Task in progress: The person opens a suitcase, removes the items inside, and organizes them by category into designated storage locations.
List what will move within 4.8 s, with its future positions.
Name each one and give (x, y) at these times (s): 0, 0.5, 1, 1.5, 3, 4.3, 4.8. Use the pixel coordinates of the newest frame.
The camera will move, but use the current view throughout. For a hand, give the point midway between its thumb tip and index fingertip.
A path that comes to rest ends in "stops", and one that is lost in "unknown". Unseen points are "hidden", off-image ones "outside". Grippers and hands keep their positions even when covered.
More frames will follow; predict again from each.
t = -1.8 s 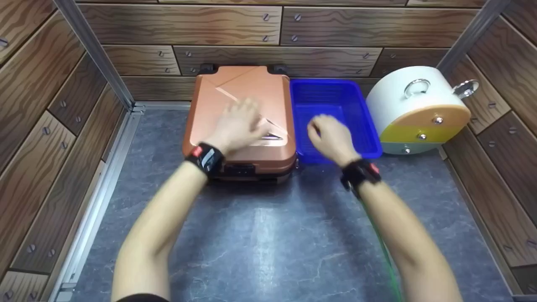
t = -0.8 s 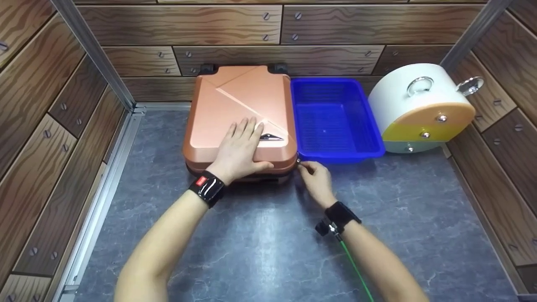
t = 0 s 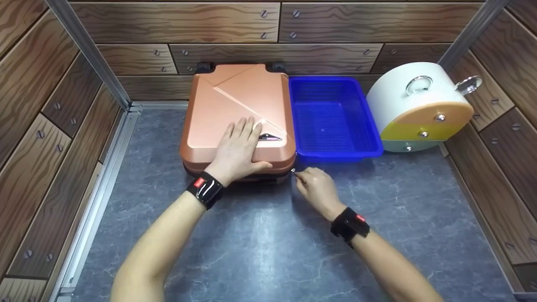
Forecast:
right hand: (303, 180) (284, 187) (286, 186) (283, 188) (269, 166) unknown

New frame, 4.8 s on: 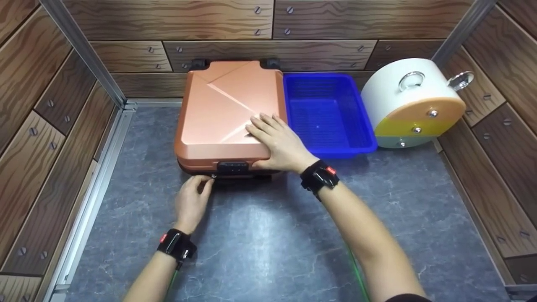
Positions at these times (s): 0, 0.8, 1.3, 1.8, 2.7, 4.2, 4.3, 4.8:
rose-gold hard-shell suitcase: (232, 117) (232, 117) (231, 117) (232, 118) (232, 117) (230, 120) (229, 119) (221, 127)
left hand: (222, 183) (195, 182) (182, 171) (181, 154) (184, 139) (212, 138) (212, 139) (211, 151)

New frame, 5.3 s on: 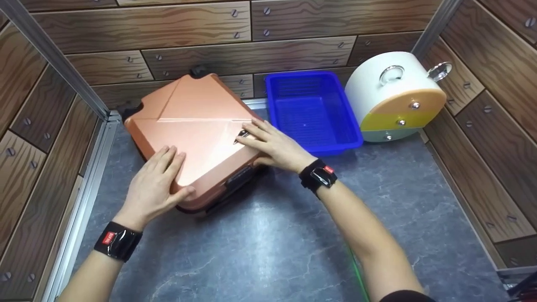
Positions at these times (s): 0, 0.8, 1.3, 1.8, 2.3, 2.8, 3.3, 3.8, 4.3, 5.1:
rose-gold hard-shell suitcase: (196, 139) (193, 139) (196, 136) (197, 134) (195, 131) (195, 126) (202, 124) stops
left hand: (200, 175) (209, 178) (192, 145) (147, 124) (146, 132) (157, 144) (169, 145) (170, 142) (190, 155) (234, 176)
right hand: (254, 156) (265, 138) (230, 172) (216, 188) (233, 173) (253, 151) (264, 142) (262, 144) (255, 143) (244, 142)

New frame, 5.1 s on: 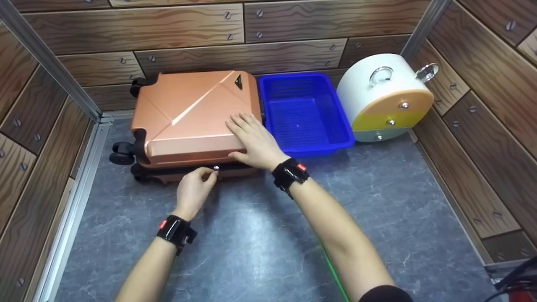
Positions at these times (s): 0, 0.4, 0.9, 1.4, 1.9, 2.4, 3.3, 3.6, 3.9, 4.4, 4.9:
left hand: (228, 176) (228, 176) (218, 177) (194, 179) (170, 181) (156, 181) (142, 171) (141, 169) (138, 167) (106, 144) (179, 145)

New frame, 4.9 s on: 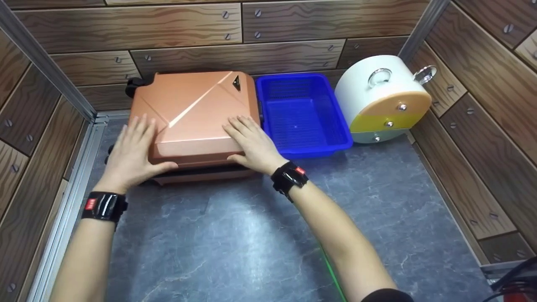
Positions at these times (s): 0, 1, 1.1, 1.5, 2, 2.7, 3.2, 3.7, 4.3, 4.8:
rose-gold hard-shell suitcase: (194, 124) (189, 128) (188, 129) (184, 132) (186, 134) (187, 134) (186, 134) (187, 134) (194, 129) (201, 125)
left hand: (176, 147) (180, 155) (181, 155) (188, 160) (142, 134) unknown
right hand: (235, 146) (240, 142) (242, 140) (248, 133) (248, 133) (190, 168) (197, 164) (208, 159) (234, 146) (249, 135)

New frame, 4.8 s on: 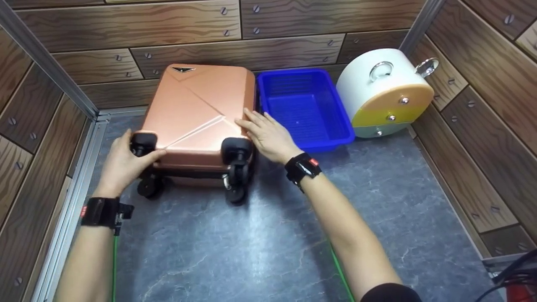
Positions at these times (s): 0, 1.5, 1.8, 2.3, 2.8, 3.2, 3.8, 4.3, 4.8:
left hand: (157, 144) (243, 176) (253, 182) (244, 177) (230, 178) (213, 179) (188, 180) (170, 183) (158, 173)
right hand: (250, 132) (234, 133) unknown

